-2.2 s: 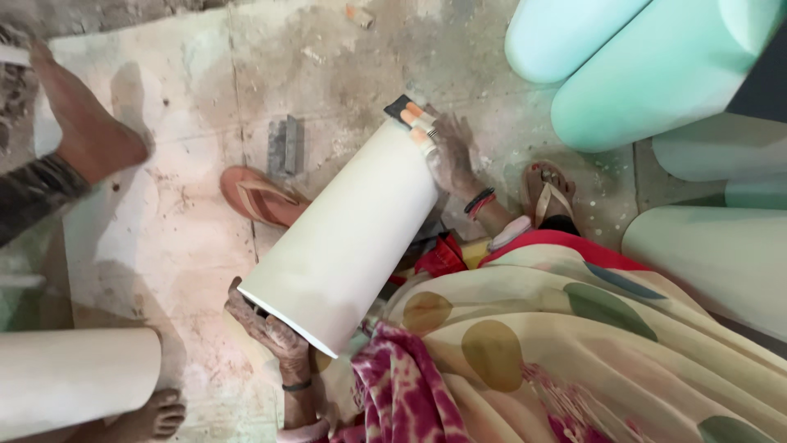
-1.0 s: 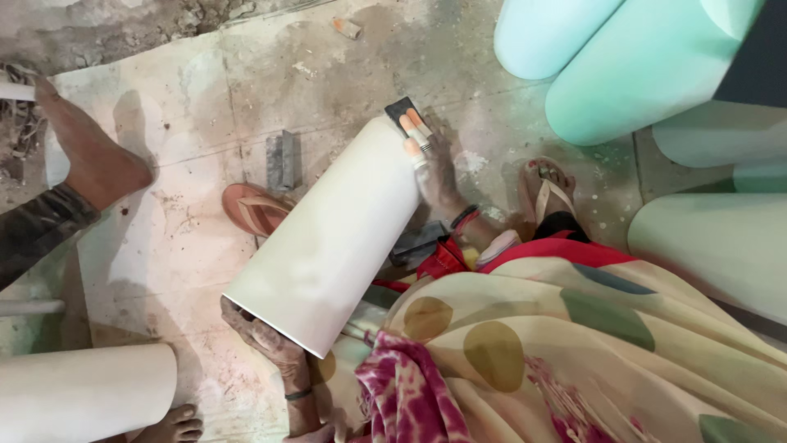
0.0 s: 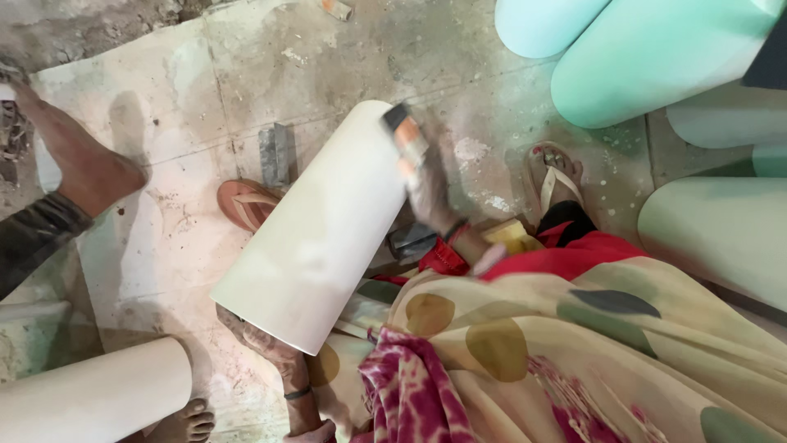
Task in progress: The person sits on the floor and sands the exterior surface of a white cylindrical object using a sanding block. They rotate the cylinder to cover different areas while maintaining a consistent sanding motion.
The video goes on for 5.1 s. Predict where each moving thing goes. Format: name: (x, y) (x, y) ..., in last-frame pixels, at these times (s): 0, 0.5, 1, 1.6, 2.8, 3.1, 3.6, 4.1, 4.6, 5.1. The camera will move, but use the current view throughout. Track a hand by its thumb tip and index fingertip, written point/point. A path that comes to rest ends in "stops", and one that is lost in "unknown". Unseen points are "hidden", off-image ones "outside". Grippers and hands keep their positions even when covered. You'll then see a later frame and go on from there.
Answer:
white cylinder: (320, 226) (326, 224) (334, 214) (356, 225) (337, 241) (337, 242) (326, 245) (339, 236) (330, 240) (324, 239)
black sanding block: (400, 126) (350, 185) (270, 283) (261, 273) (403, 101) (387, 118) (373, 111) (291, 258) (332, 174) (374, 110)
left hand: (196, 367)/(204, 394) (227, 330)/(239, 326) (251, 316)/(226, 287) (287, 309)/(252, 281) (294, 323)/(249, 287) (295, 322)/(245, 286) (281, 316)/(232, 283) (282, 319)/(247, 286) (267, 322)/(238, 284) (267, 327)/(232, 292)
right hand: (386, 174)/(385, 143) (364, 217)/(355, 192) (306, 294)/(289, 266) (308, 293)/(294, 267) (411, 122)/(411, 94) (405, 130)/(396, 111) (355, 117)/(359, 99) (302, 274)/(278, 257) (315, 189)/(306, 162) (363, 118)/(347, 95)

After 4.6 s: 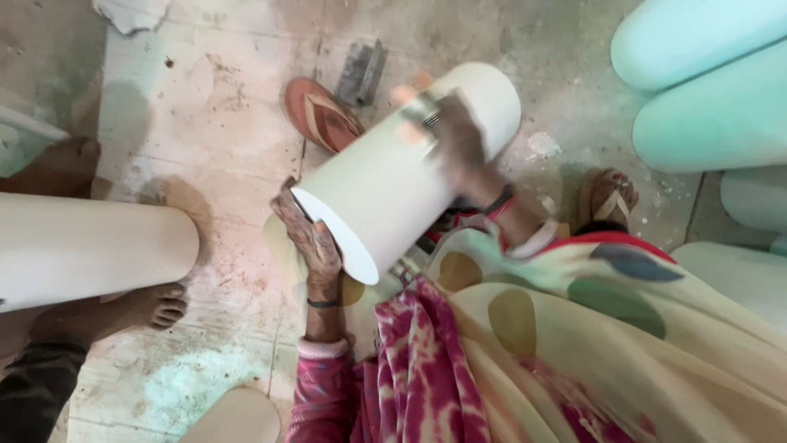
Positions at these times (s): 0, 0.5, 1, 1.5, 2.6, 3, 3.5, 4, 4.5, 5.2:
white cylinder: (403, 172) (395, 170) (407, 158) (391, 162) (429, 186) (411, 190) (445, 204) (431, 199) (429, 198) (421, 188)
black sanding block: (424, 113) (478, 74) (334, 230) (484, 66) (349, 215) (469, 74) (374, 227) (446, 107) (434, 142) (402, 178)
left hand: (321, 223)/(292, 181) (318, 229)/(284, 186) (313, 222)/(280, 184) (315, 219)/(280, 179) (349, 261)/(326, 212) (346, 254)/(319, 204) (373, 296)/(352, 249) (370, 270)/(342, 218) (365, 279)/(337, 231) (343, 262)/(315, 213)
right hand: (404, 121)/(403, 92) (465, 76)/(459, 49) (341, 228)/(320, 200) (463, 68)/(469, 37) (361, 236)/(343, 198) (453, 78)/(452, 56) (380, 252)/(369, 197) (450, 123)/(423, 103) (445, 160)/(410, 145) (398, 187)/(389, 154)

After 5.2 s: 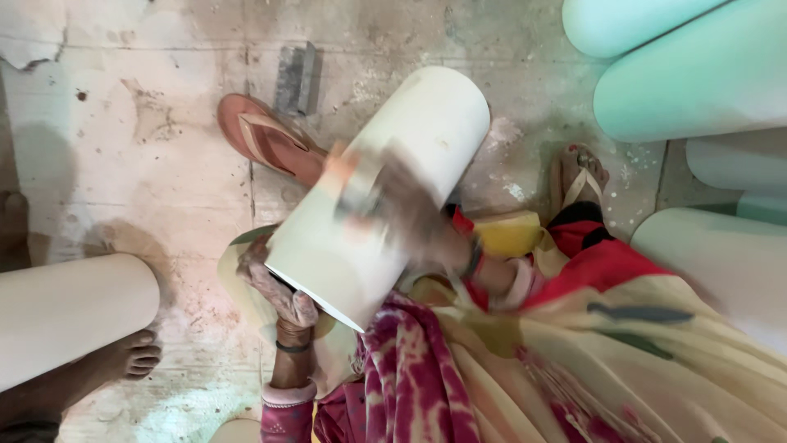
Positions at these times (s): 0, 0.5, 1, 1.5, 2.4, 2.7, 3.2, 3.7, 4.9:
white cylinder: (379, 197) (374, 192) (374, 192) (359, 191) (377, 202) (376, 204) (365, 205) (364, 208) (339, 180)
black sanding block: (354, 193) (355, 166) (446, 50) (459, 60) (421, 52) (350, 166) (406, 58) (377, 142) (323, 205)
left hand: (306, 291)/(269, 240) (299, 282)/(259, 230) (307, 280)/(266, 230) (301, 275)/(247, 230) (325, 300)/(278, 253) (317, 304)/(276, 259) (303, 291)/(258, 255) (294, 286)/(245, 259) (298, 274)/(243, 270)
right hand: (352, 202)/(335, 170) (338, 194)/(333, 144) (423, 61)/(436, 23) (435, 57)/(449, 21) (405, 64)/(402, 32) (353, 178)/(335, 139) (388, 103)/(385, 63) (364, 168)/(355, 123) (315, 222)/(303, 174)

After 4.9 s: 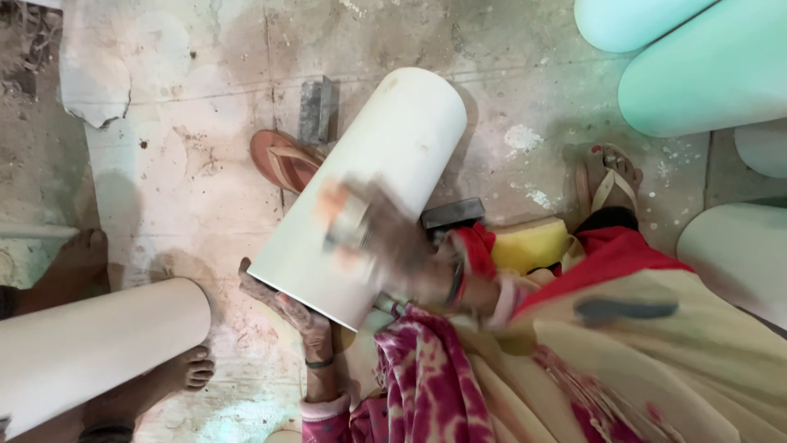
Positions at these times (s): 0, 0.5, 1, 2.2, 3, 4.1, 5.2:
white cylinder: (363, 199) (364, 201) (400, 223) (391, 230) (407, 232) (420, 235) (420, 235)
black sanding block: (343, 226) (455, 63) (517, 124) (485, 110) (474, 140) (477, 154) (486, 126)
left hand: (329, 291)/(277, 290) (322, 287)/(270, 282) (355, 328)/(304, 292) (458, 170)/(456, 111) (462, 133)/(467, 82) (459, 94)/(467, 79) (457, 91)/(467, 80)
right hand: (336, 243)/(322, 199) (431, 57)/(444, 34) (502, 97)/(506, 81) (473, 99)/(486, 80) (488, 174)/(488, 145) (489, 171)/(490, 150) (504, 152)/(482, 118)

